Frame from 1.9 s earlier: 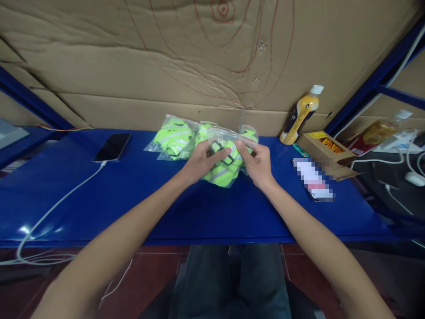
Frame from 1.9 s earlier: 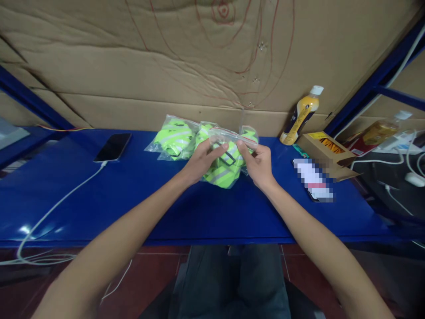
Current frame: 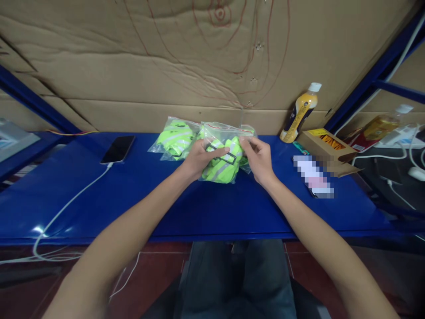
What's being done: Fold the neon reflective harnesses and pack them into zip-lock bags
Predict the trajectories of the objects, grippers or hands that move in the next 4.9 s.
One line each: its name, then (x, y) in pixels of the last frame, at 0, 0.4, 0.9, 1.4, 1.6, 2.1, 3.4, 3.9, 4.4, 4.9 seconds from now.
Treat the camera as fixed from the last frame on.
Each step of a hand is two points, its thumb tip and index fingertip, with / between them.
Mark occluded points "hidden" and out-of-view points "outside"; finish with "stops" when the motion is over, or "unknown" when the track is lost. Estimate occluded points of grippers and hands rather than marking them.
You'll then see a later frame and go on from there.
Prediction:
zip-lock bag with neon harness: (223, 158) (225, 152) (228, 151) (223, 137) (195, 120) (201, 123) hidden hidden hidden (227, 130)
zip-lock bag with neon harness: (247, 137) (247, 137) (247, 137) (247, 137) (246, 149) (243, 147) (221, 145) (231, 156) (232, 157) (235, 162)
left hand: (232, 151)/(227, 145) (231, 143)/(226, 144) (233, 154)/(225, 147) (226, 145)/(217, 141) (192, 115)/(190, 119) (207, 125)/(194, 121) (224, 136)/(219, 127) (221, 134)/(224, 140) (241, 150)/(238, 139) (242, 160)/(244, 147)
right hand: (238, 138)/(236, 145) (228, 148)/(238, 145) (227, 154)/(232, 144) (237, 140)/(240, 138) (234, 149)/(241, 138) (240, 163)/(243, 133) (232, 156)/(245, 123) (248, 133)/(248, 136) (243, 137)/(245, 123) (231, 145)/(227, 155)

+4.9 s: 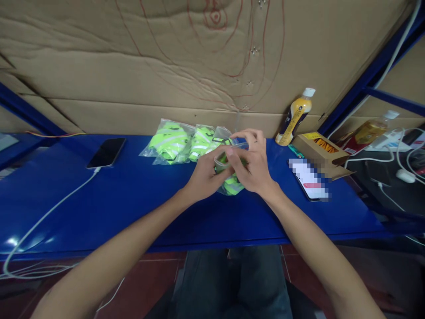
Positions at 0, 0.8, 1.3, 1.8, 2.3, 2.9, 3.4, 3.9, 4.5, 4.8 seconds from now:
zip-lock bag with neon harness: (224, 136) (224, 136) (224, 136) (224, 136) (224, 136) (224, 136) (224, 136) (224, 136) (223, 148) (223, 153)
zip-lock bag with neon harness: (231, 168) (232, 171) (223, 168) (221, 166) (222, 165) (222, 168) (223, 169) (224, 168) (219, 157) (258, 135)
left hand: (239, 164)/(241, 151) (238, 159)/(241, 150) (222, 140)/(220, 144) (215, 139)/(216, 143) (218, 143)/(216, 142) (223, 144)/(220, 145) (224, 145)/(223, 148) (221, 141)/(219, 146) (201, 127)/(204, 139) (225, 151)/(227, 141)
right hand: (227, 149)/(223, 159) (221, 155)/(219, 160) (234, 144)/(236, 146) (242, 142)/(245, 144) (237, 144)/(240, 143) (230, 145)/(234, 143) (225, 146)/(230, 144) (228, 145)/(232, 145) (210, 170)/(220, 151) (256, 130)/(259, 132)

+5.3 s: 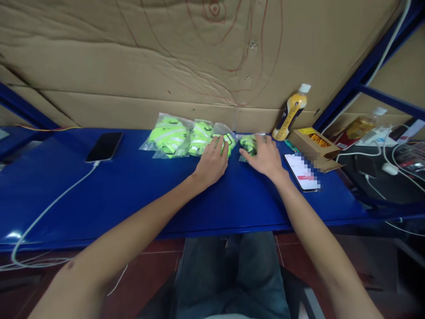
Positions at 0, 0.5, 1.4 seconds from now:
zip-lock bag with neon harness: (224, 142) (236, 139) (240, 139)
zip-lock bag with neon harness: (252, 145) (263, 139) (267, 139)
left hand: (226, 159)/(227, 143) (253, 139)/(246, 129) (210, 119)/(205, 111)
right hand: (241, 149)/(255, 136) (254, 141)/(264, 128) (241, 149)/(252, 130)

